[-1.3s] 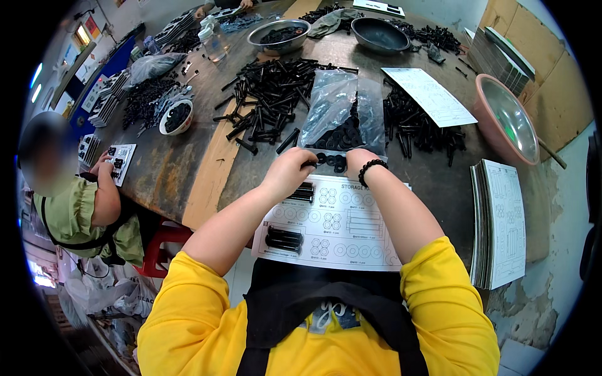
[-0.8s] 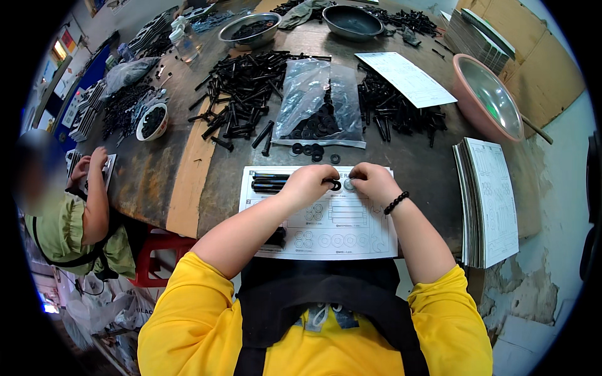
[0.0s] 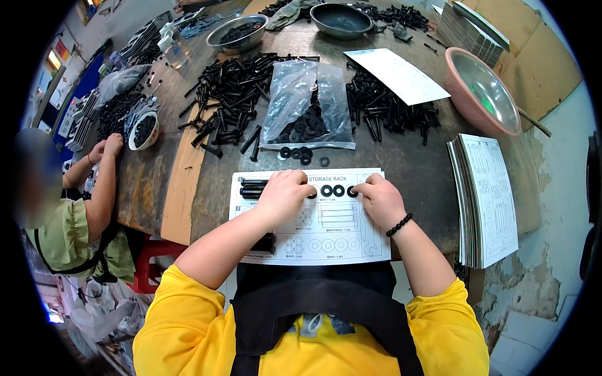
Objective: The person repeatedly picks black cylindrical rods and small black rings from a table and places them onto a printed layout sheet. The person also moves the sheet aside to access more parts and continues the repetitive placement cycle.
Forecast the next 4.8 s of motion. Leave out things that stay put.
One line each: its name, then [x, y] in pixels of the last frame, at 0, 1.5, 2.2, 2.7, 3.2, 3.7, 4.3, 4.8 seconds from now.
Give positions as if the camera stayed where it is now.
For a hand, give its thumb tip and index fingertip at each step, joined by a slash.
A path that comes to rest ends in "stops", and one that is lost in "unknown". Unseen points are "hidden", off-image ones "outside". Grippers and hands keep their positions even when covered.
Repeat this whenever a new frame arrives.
pair of black washers: hidden [295, 152] [254, 210] [266, 215] [269, 214] [247, 212] [254, 213] [254, 213]
pair of black washers: hidden [306, 152] [275, 212] [284, 214] [285, 214] [262, 213] [278, 213] [278, 213]
left hand: [301, 196]/[314, 192] [292, 158]/[294, 149] [255, 213]/[254, 205] [256, 223]/[272, 217] [252, 215]/[266, 209] [237, 222]/[250, 214] [254, 197]/[264, 187] [284, 160]/[281, 154]
right hand: [362, 194]/[355, 191] [306, 160]/[313, 152] [279, 214]/[284, 210] [291, 213]/[289, 206] [300, 218]/[292, 214] [278, 220]/[270, 214] [325, 175]/[323, 171] [326, 163]/[331, 154]

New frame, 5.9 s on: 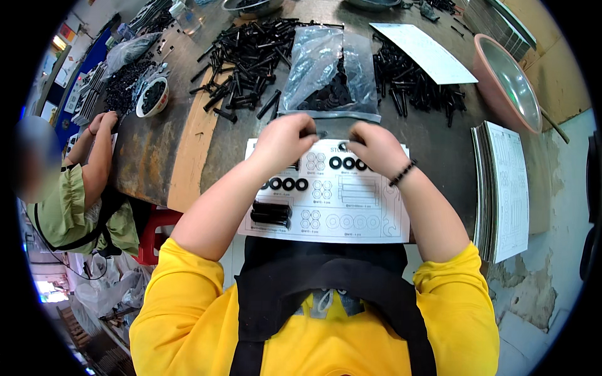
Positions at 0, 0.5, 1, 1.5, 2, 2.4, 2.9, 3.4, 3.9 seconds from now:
printed layout sheet: [324, 191] [324, 191] [324, 191] [324, 191] [324, 191] [323, 191] [284, 193] [216, 184] [176, 186]
pair of black washers: [315, 134] [339, 217] [338, 218] [335, 218] [143, 199] stops
pair of black washers: [347, 144] [364, 216] [362, 219] [363, 220] [152, 202] stops
left hand: [314, 141]/[309, 134] [334, 222]/[337, 207] [326, 227]/[343, 222] [313, 226]/[326, 221] [293, 220]/[304, 206] [240, 224]/[237, 218] [211, 218]/[211, 216] [150, 214]/[154, 208] [159, 213]/[161, 198]
right hand: [347, 147]/[353, 141] [367, 218]/[372, 211] [370, 230]/[361, 225] [382, 229]/[374, 223] [407, 201]/[403, 188] [414, 198]/[409, 186] [386, 191]/[376, 181] [278, 178]/[270, 175] [215, 185]/[213, 186]

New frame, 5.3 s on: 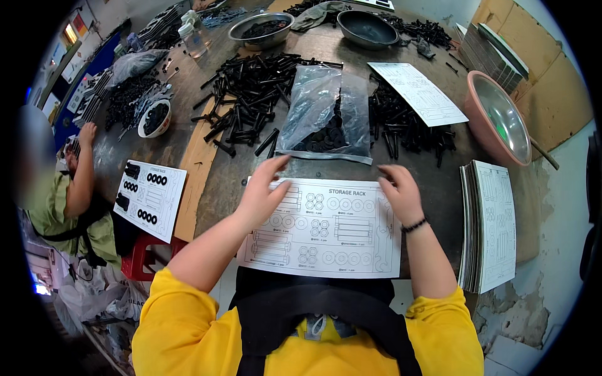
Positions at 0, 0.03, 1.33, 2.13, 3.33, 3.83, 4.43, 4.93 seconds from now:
pair of black washers: hidden hidden hidden hidden hidden hidden [282, 171] [319, 236]
pair of black washers: hidden hidden hidden hidden hidden hidden [325, 164] [356, 222]
left hand: [281, 188]/[280, 164] [294, 178]/[295, 155] [335, 201]/[346, 192] [319, 209]/[335, 204] [310, 162]/[312, 145] [303, 154]/[305, 147] [288, 176]/[288, 167] [314, 239]/[315, 233]
right hand: [384, 186]/[385, 173] [375, 177]/[376, 165] [362, 202]/[361, 196] [373, 210]/[368, 205] [335, 163]/[338, 154] [326, 149]/[327, 146] [326, 171]/[324, 161] [357, 223]/[357, 216]

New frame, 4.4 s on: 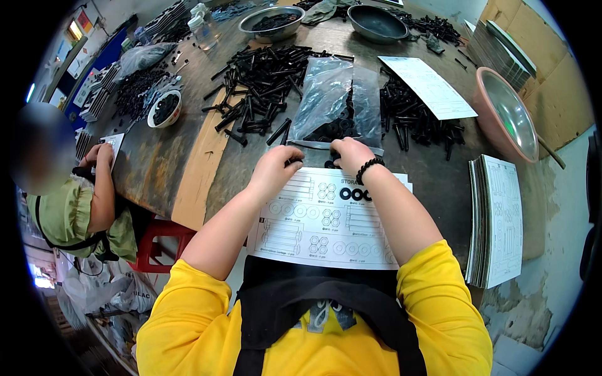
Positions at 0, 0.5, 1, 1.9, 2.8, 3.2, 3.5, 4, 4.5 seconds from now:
pair of black washers: [293, 161] [330, 226] [345, 243] [345, 247] [353, 249] stops
pair of black washers: [336, 155] [367, 213] [372, 246] [370, 248] [378, 250] stops
pair of black washers: hidden hidden hidden hidden hidden hidden hidden [283, 176] [289, 207]
pair of black washers: hidden hidden hidden hidden hidden hidden hidden [335, 176] [317, 207]
left hand: [299, 166]/[299, 157] [325, 229]/[326, 223] [340, 247]/[342, 238] [321, 247]/[333, 241] [306, 155]/[311, 138] [327, 137]/[327, 134] [320, 136]/[322, 128] [281, 178]/[282, 172] [281, 207]/[290, 196]
right hand: [337, 162]/[335, 152] [368, 214]/[368, 207] [382, 247]/[381, 240] [389, 251]/[383, 246] [352, 139]/[354, 126] [347, 134]/[351, 126] [348, 131]/[354, 127] [338, 177]/[340, 174] [325, 208]/[323, 200]

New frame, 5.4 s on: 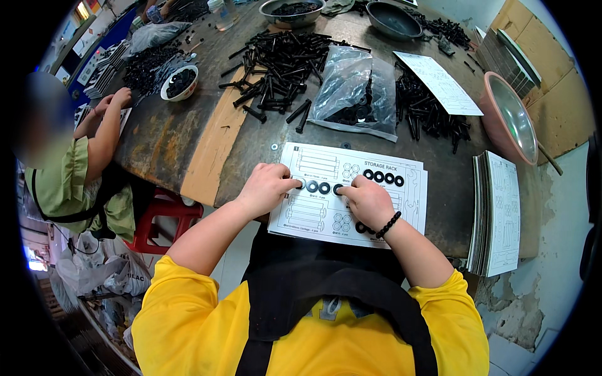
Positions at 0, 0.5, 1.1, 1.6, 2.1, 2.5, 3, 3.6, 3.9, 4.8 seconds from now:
bunch of black bolts: hidden hidden hidden hidden [422, 117] [402, 133] [356, 169] [337, 187] [324, 204] [312, 218]
left hand: [284, 190]/[298, 186] [281, 185]/[281, 162] [292, 192]/[288, 172] [295, 193]/[290, 172] [292, 182]/[286, 160] [352, 184]/[375, 166] [348, 176]/[350, 157] [313, 182]/[318, 171] [292, 213]/[301, 207] [304, 229]/[311, 203]
right hand: [348, 197]/[342, 193] [395, 161]/[393, 154] [403, 135]/[417, 117] [412, 127]/[412, 122] [418, 122]/[424, 115] [352, 185]/[355, 185] [375, 185]/[352, 162] [344, 192]/[336, 188] [338, 206]/[336, 198] [341, 206]/[330, 188]

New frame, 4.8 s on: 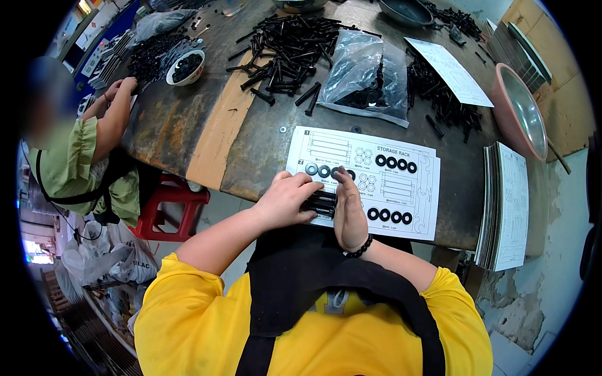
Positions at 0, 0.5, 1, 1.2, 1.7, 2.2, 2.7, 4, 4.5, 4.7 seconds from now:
bunch of black bolts: hidden hidden hidden hidden hidden hidden [309, 90] [327, 148] stops
left hand: [311, 215]/[319, 188] [295, 204]/[311, 188] [304, 191]/[298, 190] [305, 190]/[299, 188] [292, 153]/[296, 142] [281, 89]/[280, 88] [268, 76]/[271, 72] [318, 160]/[324, 136] [321, 162]/[329, 138] [316, 161]/[318, 133]
right hand: [350, 191]/[339, 173] [335, 218]/[336, 216] [338, 220]/[340, 220] [337, 220]/[338, 220] [340, 179]/[340, 170] [307, 101]/[308, 99] [313, 98]/[310, 87] [344, 141]/[346, 131] [396, 142]/[382, 133] [421, 180]/[423, 168]

